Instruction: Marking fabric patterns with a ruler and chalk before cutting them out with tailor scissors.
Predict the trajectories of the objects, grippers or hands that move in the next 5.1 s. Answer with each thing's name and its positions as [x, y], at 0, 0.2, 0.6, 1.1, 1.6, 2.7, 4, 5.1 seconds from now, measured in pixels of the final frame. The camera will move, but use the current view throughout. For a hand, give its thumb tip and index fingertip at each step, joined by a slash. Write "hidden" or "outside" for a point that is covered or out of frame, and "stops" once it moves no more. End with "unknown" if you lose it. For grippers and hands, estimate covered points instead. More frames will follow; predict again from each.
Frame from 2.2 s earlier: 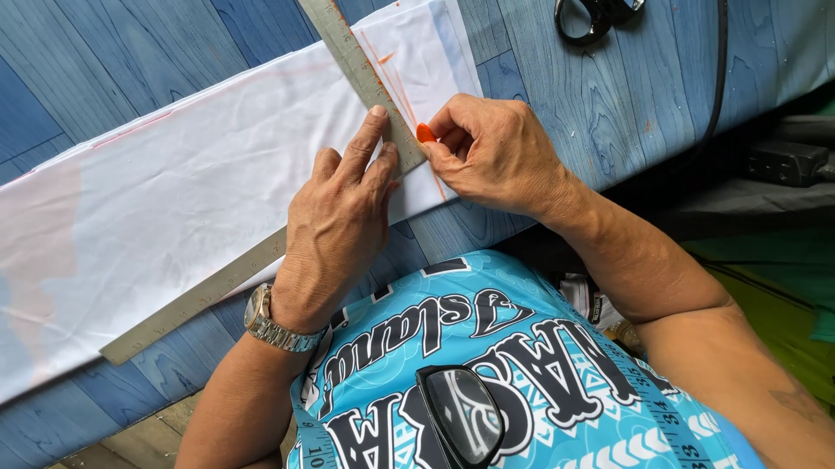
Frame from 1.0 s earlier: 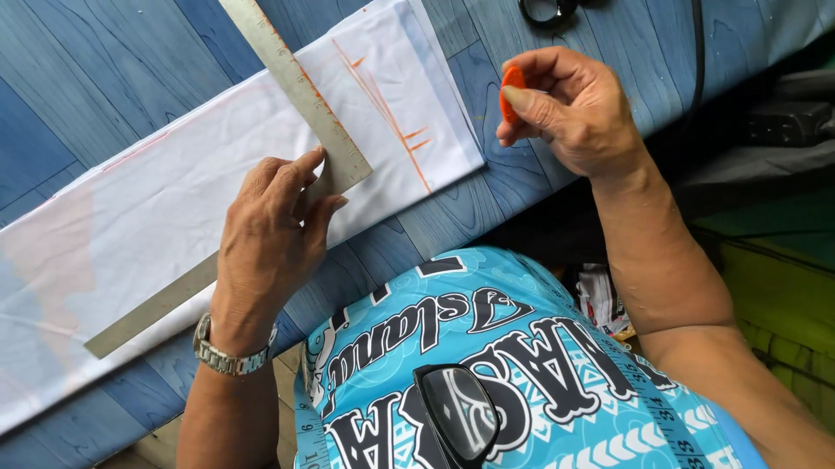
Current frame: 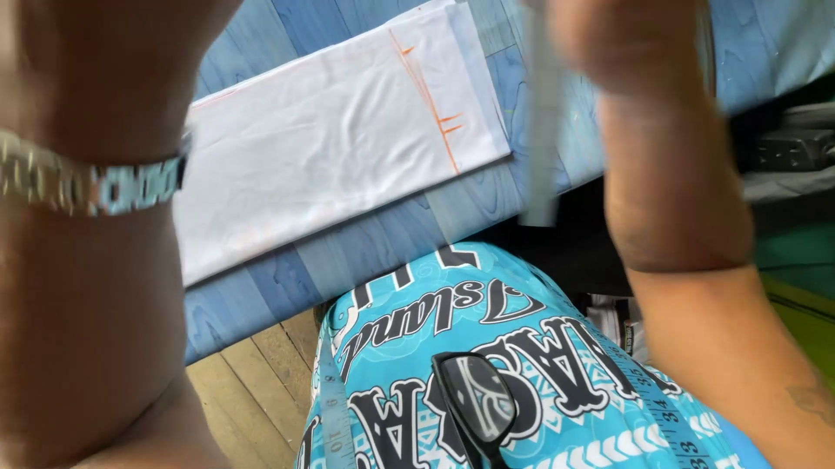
metal L-square ruler: [587, 163] [639, 171] [328, 101] [312, 80] [303, 90] [189, 123] [198, 125] [189, 123]
orange tailor's chalk: hidden hidden [557, 145] [524, 143] [525, 140] [286, 109] [308, 95] [186, 7]

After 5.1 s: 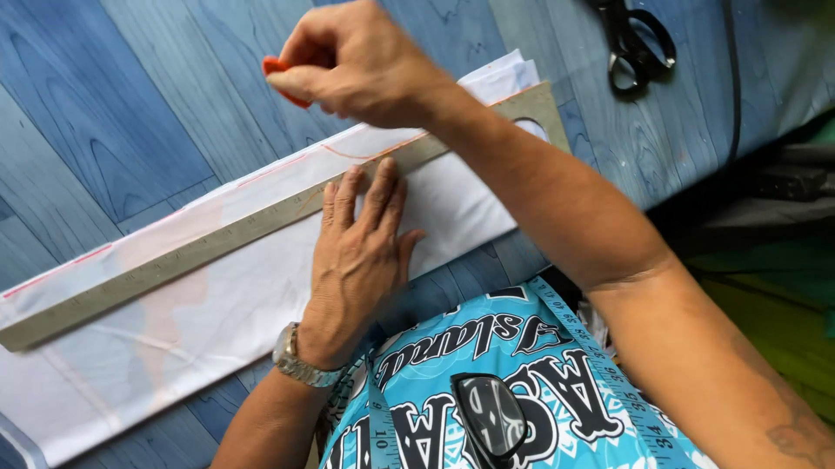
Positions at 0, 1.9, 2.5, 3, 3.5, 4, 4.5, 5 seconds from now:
metal L-square ruler: [303, 205] [505, 77] [511, 87] stops
orange tailor's chalk: [278, 72] hidden hidden hidden hidden [576, 284] [598, 238] [574, 230]
blue measuring tape: [381, 427] [400, 426] [487, 317] [179, 400] [660, 375] [539, 316] [503, 312] [498, 307]
left hand: [419, 230]/[402, 180] outside/[370, 465] [444, 389]/[443, 344] [228, 284]/[239, 297] [160, 311]/[175, 303] [514, 301]/[514, 300] [505, 235]/[506, 233] [504, 222]/[497, 220]
right hand: [272, 79]/[285, 79] [522, 109]/[483, 124] [470, 301]/[445, 327] [559, 347]/[512, 340] unknown

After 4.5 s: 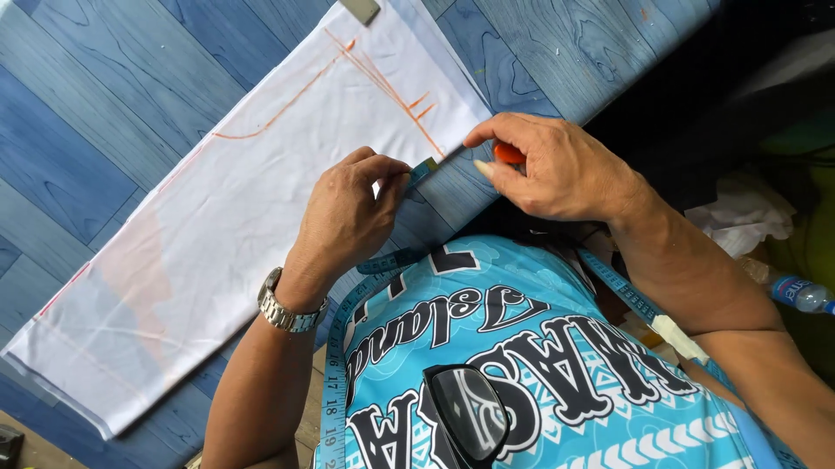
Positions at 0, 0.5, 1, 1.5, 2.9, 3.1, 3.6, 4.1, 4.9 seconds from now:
orange tailor's chalk: [506, 152] [466, 151] [431, 157] hidden [428, 150] [424, 149] [415, 139] [417, 109] [406, 213]
blue measuring tape: [385, 261] [377, 255] [369, 277] [365, 279] [255, 312] stops
left hand: [402, 177]/[409, 174] [401, 163]/[399, 162] [412, 149]/[401, 143] [410, 146]/[400, 143] [407, 197]/[420, 161] [404, 191]/[418, 160] [376, 199]/[418, 155] [401, 209]/[417, 169] [305, 211]/[357, 206]
right hand: [482, 163]/[470, 148] [458, 160]/[449, 151] [430, 161]/[423, 155] [428, 156]/[424, 156] [423, 151]/[436, 154] [421, 148]/[437, 158] [413, 141]/[428, 150] [412, 93]/[429, 106] [397, 212]/[409, 213]

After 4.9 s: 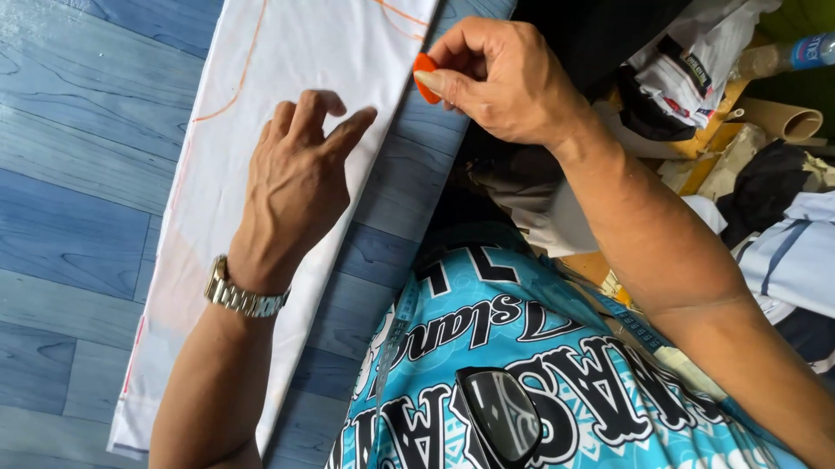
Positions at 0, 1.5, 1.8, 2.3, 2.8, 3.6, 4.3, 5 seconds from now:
orange tailor's chalk: [425, 77] [396, 63] [475, 43] [506, 154] [517, 158] [459, 153] [448, 104] [430, 67]
blue measuring tape: [389, 352] [389, 352] [375, 380] [254, 142] [35, 236] [370, 219] [394, 222] [399, 224]
left hand: [325, 143]/[373, 108] [356, 128]/[381, 100] [419, 312]/[400, 290] outside outside [346, 99]/[350, 106] [383, 100]/[391, 93] [367, 121]/[391, 97]
right hand: [416, 79]/[429, 77] [392, 65]/[400, 56] [473, 41]/[476, 36] [512, 152]/[506, 151] [521, 155]/[513, 155] [462, 155]/[461, 153] [447, 107]/[449, 104] [437, 67]/[439, 66]

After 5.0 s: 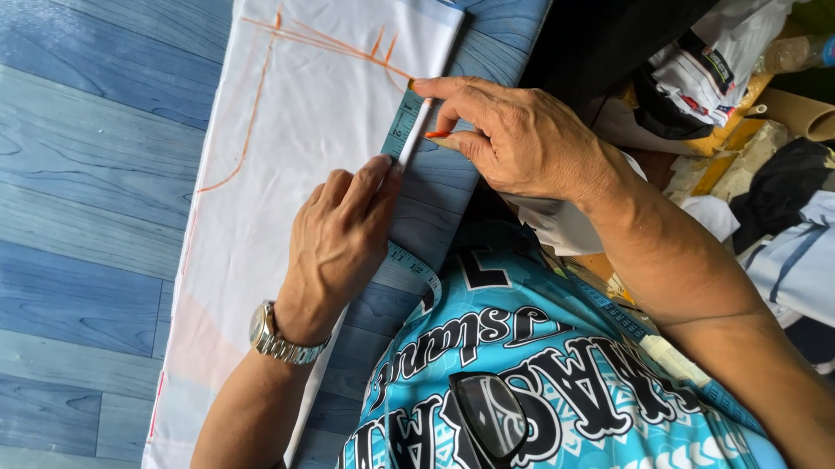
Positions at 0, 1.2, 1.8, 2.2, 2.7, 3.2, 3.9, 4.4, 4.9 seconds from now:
orange tailor's chalk: [437, 134] [396, 148] [398, 151] [390, 156] stops
blue measuring tape: [404, 258] [403, 259] [405, 260] [406, 261] [409, 261] [408, 260] [411, 260] [407, 283] [390, 284]
left hand: [372, 187]/[396, 165] [369, 195]/[384, 180] [368, 197]/[383, 186] [368, 198]/[382, 188] [368, 198]/[381, 190] [370, 196]/[384, 189] [371, 194]/[384, 184] [373, 311]/[392, 322] [404, 212]/[396, 191]
right hand: [444, 135]/[446, 133] [396, 153]/[407, 148] [400, 151]/[402, 145] [395, 160]/[395, 154] [396, 163]/[399, 158] [396, 166]/[400, 162] [399, 154]/[399, 150] [396, 158]/[401, 162] [393, 160]/[410, 165]

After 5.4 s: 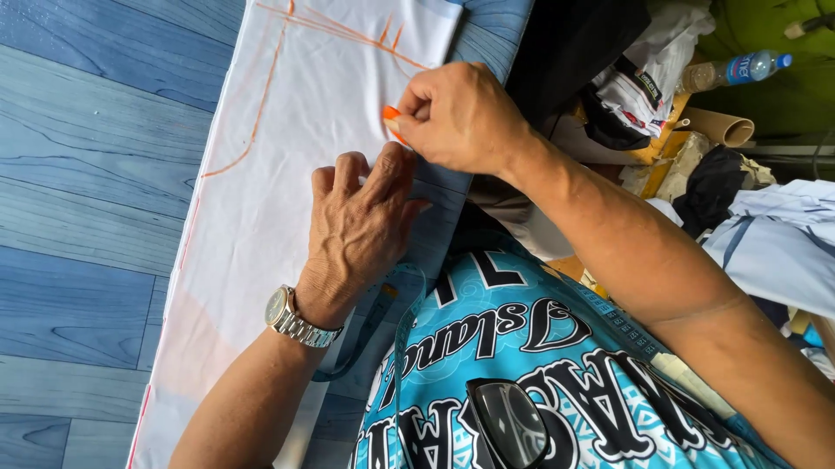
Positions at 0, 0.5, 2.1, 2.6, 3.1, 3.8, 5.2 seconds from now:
orange tailor's chalk: [391, 119] [384, 69] outside hidden hidden hidden hidden
blue measuring tape: [398, 274] [398, 274] [398, 274] [387, 331] [631, 284] stops
black tailor scissors: hidden hidden outside outside outside [573, 143] [535, 161]
left hand: [424, 199]/[408, 155] [423, 209]/[410, 170] outside [477, 341]/[486, 354] [426, 258]/[425, 244] [418, 107]/[414, 98] [422, 122]/[421, 94]
right hand: [392, 117]/[411, 129] [389, 59]/[396, 65] outside unknown

